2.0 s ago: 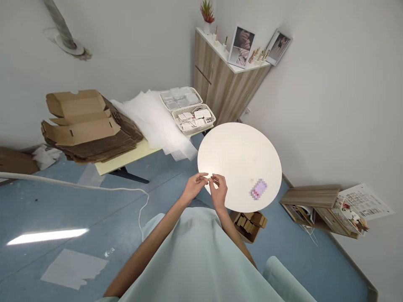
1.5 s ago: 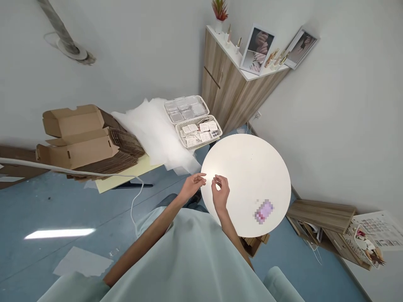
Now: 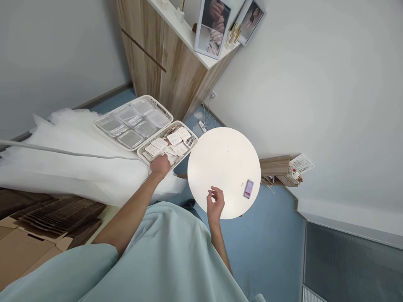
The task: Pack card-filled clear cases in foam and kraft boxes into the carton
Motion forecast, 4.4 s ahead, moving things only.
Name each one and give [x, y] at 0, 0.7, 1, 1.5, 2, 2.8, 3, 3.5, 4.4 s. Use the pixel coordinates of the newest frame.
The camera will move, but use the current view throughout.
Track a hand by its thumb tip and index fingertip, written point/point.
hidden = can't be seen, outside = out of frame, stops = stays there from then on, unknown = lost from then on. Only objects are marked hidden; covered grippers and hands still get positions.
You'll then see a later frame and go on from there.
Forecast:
white card of press-on nails: hidden [190, 160] [227, 176] [247, 186] [248, 186] [241, 187] [240, 187] [241, 185] [240, 189]
left hand: [168, 162]/[167, 159] [189, 155]/[186, 156] [229, 170]/[222, 170] [255, 181]/[244, 181] [254, 181]/[246, 179] [246, 180]/[244, 177] [246, 181]/[243, 177] [246, 181]/[239, 175] [247, 185]/[242, 176]
right hand: [211, 194]/[210, 188] [221, 191]/[220, 187] [232, 187]/[228, 184] [250, 192]/[244, 191] [252, 194]/[248, 190] [244, 193]/[240, 191] [244, 194]/[241, 190] [242, 193]/[237, 194] [244, 193]/[239, 197]

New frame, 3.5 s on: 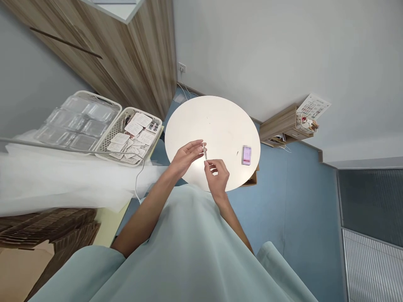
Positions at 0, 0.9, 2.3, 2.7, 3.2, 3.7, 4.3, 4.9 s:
white card of press-on nails: [205, 153] [206, 157] [210, 153] [210, 154] [207, 154] [204, 162] [200, 164] [181, 162]
left hand: [204, 146]/[204, 142] [204, 150]/[207, 143] [200, 146]/[197, 141] [207, 150]/[203, 145] [215, 157]/[203, 147] [201, 154]/[209, 156] [201, 161]/[204, 162] [175, 160]/[174, 153]
right hand: [206, 161]/[205, 164] [213, 160]/[212, 167] [217, 158]/[216, 162] [217, 158]/[215, 163] [213, 161]/[213, 166] [197, 170]/[205, 146] [191, 172]/[194, 147] [177, 170]/[180, 147]

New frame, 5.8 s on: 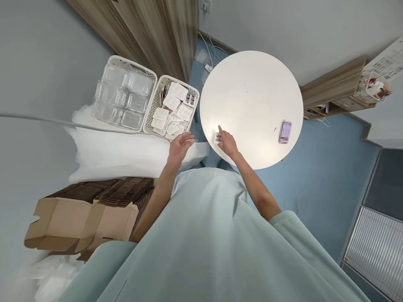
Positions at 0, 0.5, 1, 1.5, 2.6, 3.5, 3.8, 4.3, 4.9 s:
clear hinged plastic case: hidden hidden hidden [100, 94] [221, 131] [261, 150] [261, 150] [256, 155] [253, 157]
left hand: [196, 140]/[192, 133] [183, 135]/[180, 128] [153, 99]/[132, 88] [129, 92]/[93, 79] [224, 135]/[221, 116] [267, 157]/[257, 136] [269, 160]/[258, 137] [262, 165]/[254, 142] [258, 168]/[252, 144]
right hand: [220, 143]/[217, 126] [214, 138]/[215, 118] [200, 129]/[200, 101] [196, 130]/[194, 103] [219, 141]/[225, 116] [260, 159]/[256, 140] [260, 160]/[257, 141] [255, 166]/[253, 146] [251, 169]/[250, 148]

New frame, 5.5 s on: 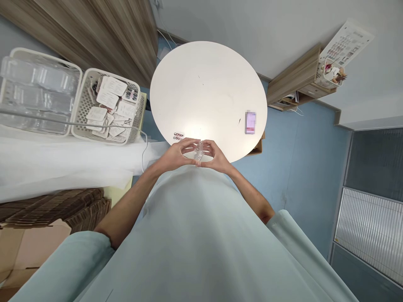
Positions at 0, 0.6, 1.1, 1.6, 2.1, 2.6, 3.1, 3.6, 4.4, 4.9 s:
white card of press-on nails: [178, 136] [178, 136] [178, 136] [178, 136] [178, 136] [178, 136] [178, 136] [178, 136] [177, 136] [187, 138]
clear hinged plastic case: [200, 152] [201, 148] [198, 149] [199, 150] [198, 150] [200, 141] [199, 133] [190, 133] [127, 151] [142, 143]
left hand: [203, 165]/[204, 142] [204, 161]/[204, 140] [202, 161]/[198, 140] [202, 162]/[196, 143] [203, 162]/[197, 143] [199, 142]/[194, 132] [197, 133]/[194, 139] [186, 131]/[185, 132] [115, 148]/[122, 148] [134, 141]/[137, 141]
right hand: [195, 167]/[199, 144] [197, 163]/[201, 138] [197, 166]/[198, 140] [196, 169]/[196, 141] [195, 167]/[195, 140] [196, 154]/[205, 130] [202, 143]/[202, 127] [199, 152]/[194, 151] [175, 132]/[180, 132] [189, 140]/[190, 137]

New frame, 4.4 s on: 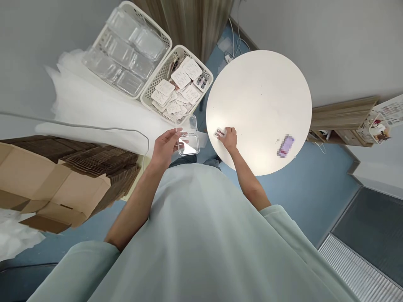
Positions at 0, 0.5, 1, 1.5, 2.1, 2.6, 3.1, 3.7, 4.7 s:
white card of press-on nails: [220, 133] [228, 139] [278, 156] [294, 176] [284, 173] [273, 172] [260, 165] [266, 164] [258, 159]
clear hinged plastic case: [188, 136] [202, 133] [247, 147] [266, 153] [268, 154] [260, 154] [255, 151] [255, 157] [251, 156]
left hand: [183, 131]/[183, 130] [199, 130]/[197, 129] [248, 145]/[243, 141] [268, 151]/[263, 147] [273, 152]/[266, 146] [264, 152]/[259, 147] [252, 145]/[250, 142] [256, 147]/[254, 145] [249, 159]/[240, 149]
right hand: [220, 128]/[224, 131] [228, 140]/[229, 138] [269, 151]/[271, 149] [271, 162]/[270, 157] [266, 162]/[265, 156] [282, 143]/[269, 146] [282, 141]/[268, 140] [260, 168]/[267, 153] [255, 163]/[250, 167]

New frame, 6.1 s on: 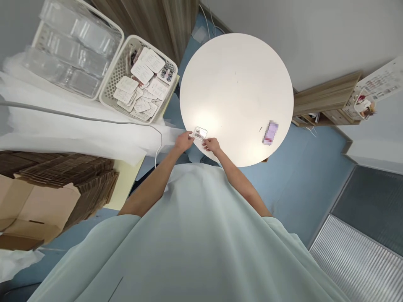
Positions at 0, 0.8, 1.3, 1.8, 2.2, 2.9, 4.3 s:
white foam sheet: hidden [112, 128] [114, 126] [102, 133] [84, 138] [191, 122] [289, 139]
left hand: [193, 138]/[193, 132] [134, 141]/[119, 136] [129, 136]/[117, 136] [108, 131]/[110, 137] [112, 138]/[110, 135] [201, 122]/[191, 86] [285, 139]/[274, 136]
right hand: [203, 139]/[203, 143] [158, 137]/[160, 137] [144, 143]/[146, 143] [133, 141]/[137, 139] [104, 120]/[127, 116] [207, 148]/[210, 140] [298, 143]/[281, 139]

